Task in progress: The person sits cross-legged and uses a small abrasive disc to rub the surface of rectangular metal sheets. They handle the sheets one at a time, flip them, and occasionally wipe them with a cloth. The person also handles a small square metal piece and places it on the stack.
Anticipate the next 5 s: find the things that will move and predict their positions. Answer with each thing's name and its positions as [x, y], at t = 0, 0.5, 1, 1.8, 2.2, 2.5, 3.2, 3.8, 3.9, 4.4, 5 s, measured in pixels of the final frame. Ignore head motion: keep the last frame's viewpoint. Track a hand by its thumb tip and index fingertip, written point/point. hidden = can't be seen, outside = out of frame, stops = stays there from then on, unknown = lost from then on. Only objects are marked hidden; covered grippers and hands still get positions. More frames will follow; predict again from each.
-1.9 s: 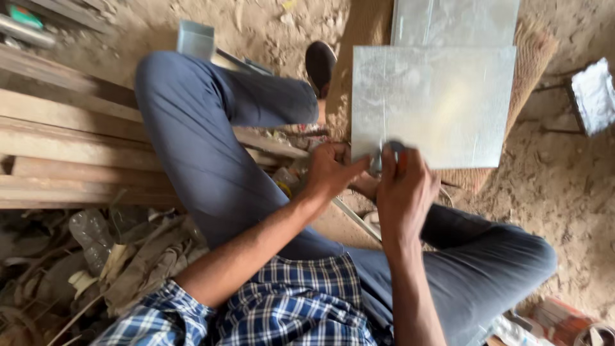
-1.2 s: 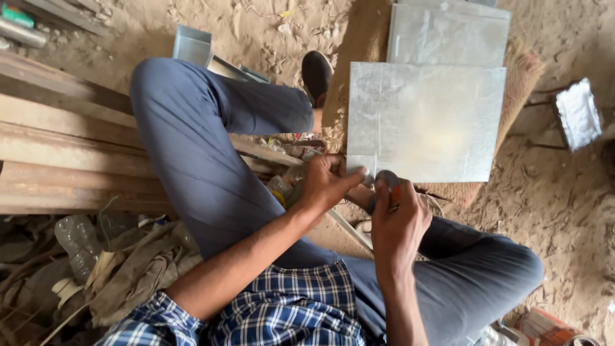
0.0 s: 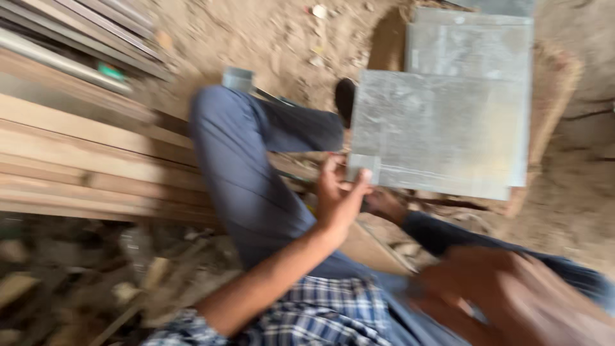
rectangular galvanized metal sheet: [434, 133] [432, 143] [433, 164] [430, 157] [442, 162] [448, 168] [447, 164] [446, 161] [447, 160] [446, 159] [459, 162]
small orange and blue abrasive disc: hidden hidden hidden [421, 205] [435, 175] [437, 162] [438, 177] [443, 171] [443, 169] [432, 172] [440, 166]
small square metal piece: [363, 168] [361, 170] [353, 168] [367, 130] [376, 137] [383, 140] [385, 139] [385, 136] [384, 136] [384, 135] [389, 133]
left hand: [365, 170]/[355, 159] [364, 175]/[349, 164] [354, 175]/[346, 161] [368, 133]/[368, 113] [378, 140]/[378, 121] [385, 144]/[382, 125] [387, 142]/[386, 124] [386, 141]/[385, 122] [386, 140]/[386, 121] [386, 140]/[385, 120] [393, 138]/[393, 120]
right hand: [437, 304]/[430, 292] [363, 211]/[359, 185] [375, 330]/[367, 297] [416, 211]/[427, 211] [431, 180]/[435, 185] [434, 171]/[440, 165] [435, 188]/[442, 180] [442, 181]/[447, 176] [443, 180]/[448, 177] [432, 182]/[437, 179] [441, 182]/[442, 171]

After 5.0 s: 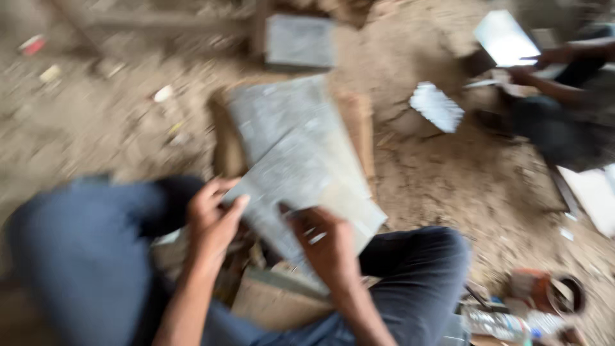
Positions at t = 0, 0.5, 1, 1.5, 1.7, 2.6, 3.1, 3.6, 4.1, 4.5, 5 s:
small orange and blue abrasive disc: [288, 211] [268, 181] [256, 173] [254, 171] [263, 186] [254, 175] [249, 168] [243, 168] [250, 172] [244, 168] [248, 172]
right hand: [294, 225]/[291, 215] [272, 190]/[276, 191] [260, 181]/[269, 187] [255, 182]/[263, 189] [261, 188]/[264, 187] [253, 179]/[255, 177] [249, 173]/[254, 177] [246, 174]/[250, 174] [251, 177]/[255, 179] [248, 175]/[254, 178] [252, 178]/[255, 181]

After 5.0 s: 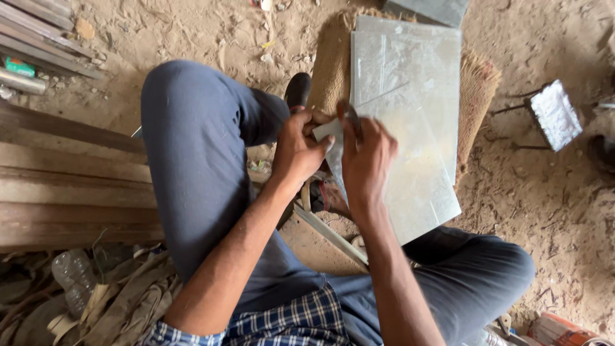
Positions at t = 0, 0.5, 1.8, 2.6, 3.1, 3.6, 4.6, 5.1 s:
rectangular galvanized metal sheet: [396, 170] [394, 169] [385, 159] [385, 159] [383, 167] [486, 198] outside outside
small orange and blue abrasive disc: [348, 115] [356, 132] [493, 229] [392, 231] [375, 194] [352, 181] [376, 196] [377, 171]
small square metal piece: [327, 132] [328, 134] [319, 123] [383, 222] [362, 189] [337, 179] [359, 167] [370, 161]
left hand: [338, 136]/[333, 122] [334, 137]/[330, 123] [313, 112]/[312, 114] [394, 233]/[393, 221] [372, 199]/[371, 192] [348, 190]/[345, 182] [376, 203]/[370, 190] [376, 174]/[374, 166]
right hand: [349, 123]/[350, 127] [354, 136]/[357, 134] [491, 230]/[494, 227] [415, 234]/[423, 220] [427, 229]/[415, 218] [551, 264]/[554, 250] [607, 341]/outside [475, 287]/[472, 290]

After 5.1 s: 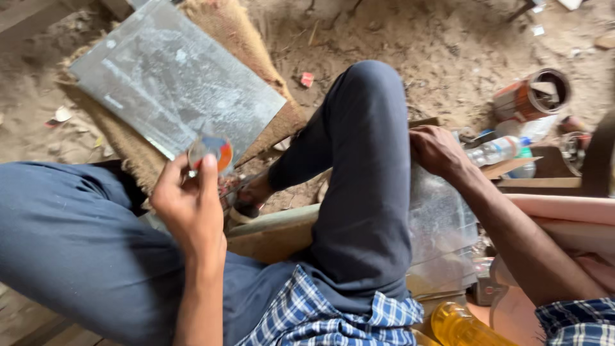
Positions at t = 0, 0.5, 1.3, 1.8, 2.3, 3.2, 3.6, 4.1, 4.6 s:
rectangular galvanized metal sheet: [440, 216] [425, 226] [425, 214] [426, 214] [419, 215] [416, 245] [418, 228] [402, 233] [399, 234]
small orange and blue abrasive disc: [210, 155] [211, 122] stops
small square metal piece: [200, 154] [206, 139] stops
left hand: [209, 159]/[204, 154] [216, 124]/[186, 105] [435, 225]/[387, 207] [401, 196]/[376, 202] [413, 205]/[373, 192] [452, 214]/[438, 181] [474, 222]/[443, 186] [376, 270]/[377, 284] [385, 262]/[367, 274]
right hand: [406, 142]/[408, 145] [409, 143]/[403, 141] [469, 176]/[459, 181] [463, 172]/[459, 191] [465, 186]/[472, 192] [441, 286]/[430, 284] [431, 282]/[461, 284] [458, 251]/[478, 253] [444, 260]/[457, 263]

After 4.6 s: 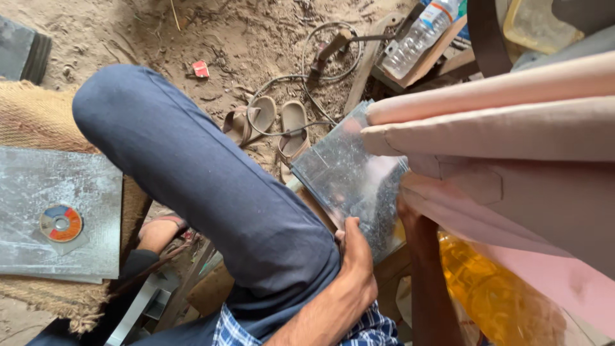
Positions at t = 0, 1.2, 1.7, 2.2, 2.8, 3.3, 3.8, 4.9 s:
rectangular galvanized metal sheet: [354, 181] [358, 184] [355, 182] [353, 178] [352, 181] [359, 196] [369, 197] [368, 196]
left hand: [345, 221]/[343, 234] [315, 162]/[313, 162] [339, 188]/[314, 184] [371, 221]/[357, 233] [372, 222]/[368, 227] [361, 109]/[347, 106] [374, 130]/[349, 117] [365, 127]/[347, 127]
right hand: [407, 183]/[424, 177] [360, 110]/[361, 104] [388, 125]/[392, 130] [416, 174]/[421, 179] [404, 175]/[435, 159] [397, 256]/[396, 245] [396, 256]/[399, 239] [406, 282]/[399, 262]

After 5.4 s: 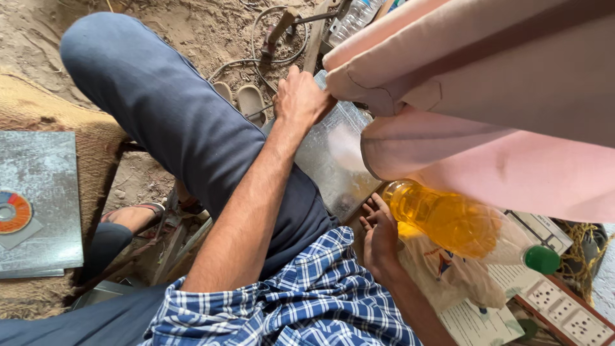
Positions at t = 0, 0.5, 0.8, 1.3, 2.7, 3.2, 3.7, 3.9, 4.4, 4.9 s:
rectangular galvanized metal sheet: [332, 154] [339, 158] [315, 134] [329, 142] [345, 160] [347, 154] [348, 154] [345, 159] [324, 139] [321, 146]
left hand: [344, 84]/[305, 90] [336, 89]/[312, 89] [310, 130]/[264, 120] [289, 126]/[281, 137] [334, 88]/[323, 81] [339, 76]/[316, 71] [341, 76]/[324, 81] [331, 76]/[320, 79] [304, 136]/[268, 134] [281, 122]/[276, 133]
right hand: [371, 215]/[372, 192] [371, 211]/[372, 198] [344, 171]/[344, 138] [313, 59]/[313, 51] [402, 146]/[407, 153] [399, 148]/[401, 150] [411, 145]/[409, 147] [399, 142]/[401, 142] [350, 122]/[358, 95] [310, 63]/[314, 51]

